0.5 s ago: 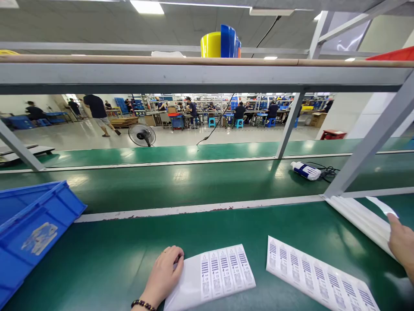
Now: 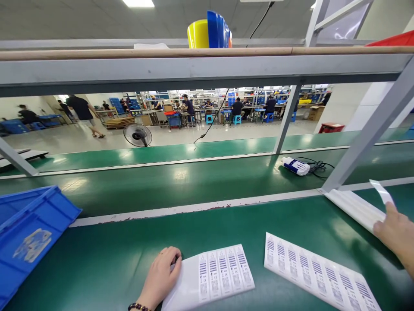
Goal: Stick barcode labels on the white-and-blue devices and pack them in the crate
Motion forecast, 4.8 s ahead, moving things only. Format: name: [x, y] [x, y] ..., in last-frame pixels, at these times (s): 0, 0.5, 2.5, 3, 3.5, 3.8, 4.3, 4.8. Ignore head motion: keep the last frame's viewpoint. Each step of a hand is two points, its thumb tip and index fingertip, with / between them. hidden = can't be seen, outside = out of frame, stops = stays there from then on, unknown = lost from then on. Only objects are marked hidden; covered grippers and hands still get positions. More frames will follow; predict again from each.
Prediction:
empty white backing sheet: [357, 209] [374, 220] hidden hidden hidden hidden hidden hidden
barcode label: [382, 192] [331, 178] [237, 165] [243, 157] [211, 181] [162, 218] [181, 206] [160, 245]
white-and-blue corded device: [296, 166] [296, 166] [296, 166] [239, 171] [200, 205] outside outside outside
left hand: [178, 258]/[179, 263] [179, 258]/[181, 263] [182, 266]/[184, 266] [188, 269]/[181, 273] [177, 251]/[176, 230] [103, 303]/[122, 275] outside/[85, 307] outside
right hand: [376, 214]/[387, 206] [324, 203]/[339, 189] [235, 185]/[242, 170] [238, 179]/[246, 162] [204, 211]/[225, 185] [134, 292]/[155, 238] [180, 251]/[187, 216] unknown

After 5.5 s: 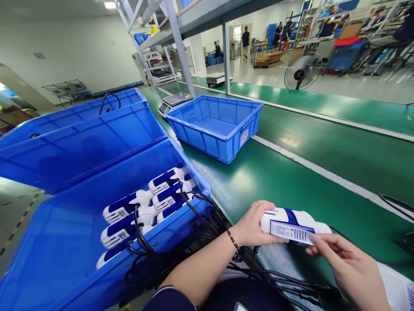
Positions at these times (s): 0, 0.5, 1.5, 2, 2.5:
left hand: [284, 246]/[275, 208] [284, 251]/[276, 209] [276, 224]/[277, 211] [282, 252]/[275, 209] unknown
right hand: [314, 239]/[312, 241] [312, 238]/[311, 241] [311, 238]/[311, 240] [323, 242]/[326, 239] [237, 219]/[241, 196]

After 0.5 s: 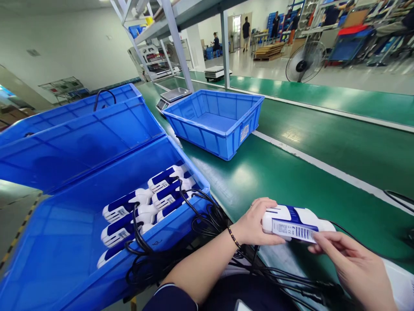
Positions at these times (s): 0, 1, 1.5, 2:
left hand: [286, 249]/[278, 206] [278, 221]/[278, 208] [283, 250]/[276, 206] unknown
right hand: [315, 236]/[314, 239] [313, 236]/[313, 237] [327, 240]/[329, 236] [238, 217]/[242, 193]

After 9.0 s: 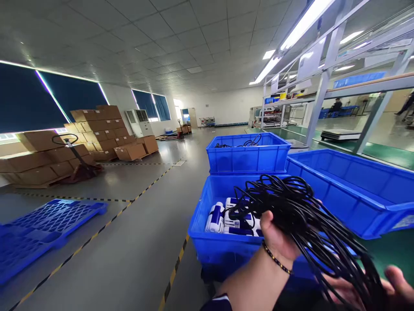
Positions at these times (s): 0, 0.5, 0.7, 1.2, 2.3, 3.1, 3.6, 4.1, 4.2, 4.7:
bundle of black power cords: [301, 220] [271, 198] [279, 187] [272, 202] [272, 202] [270, 206] [312, 204] [312, 204] [312, 204] hidden
left hand: [270, 207]/[303, 202] [240, 180]/[251, 181] [245, 171]/[254, 182] [264, 204]/[262, 185] [255, 204]/[247, 185] [267, 196]/[257, 181] unknown

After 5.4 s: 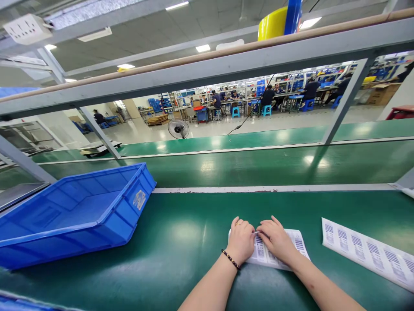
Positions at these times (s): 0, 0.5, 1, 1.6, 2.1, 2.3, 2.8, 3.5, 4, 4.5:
partly used barcode label sheet: [269, 249] [263, 249] [257, 244] [276, 256] [279, 255] stops
barcode label: [259, 244] [257, 247] [263, 227] [254, 197] [249, 201] [251, 201] stops
left hand: [252, 234]/[254, 235] [246, 227]/[250, 234] [242, 224]/[245, 232] [247, 240]/[250, 230] [251, 249]/[248, 248] [250, 244]/[247, 246] [247, 244]/[246, 246] stops
right hand: [261, 232]/[256, 234] [261, 236]/[255, 238] [277, 229]/[273, 231] [261, 237]/[261, 207] [259, 240]/[255, 211] [259, 243]/[255, 212] [259, 245]/[256, 214] [259, 244]/[256, 213] stops

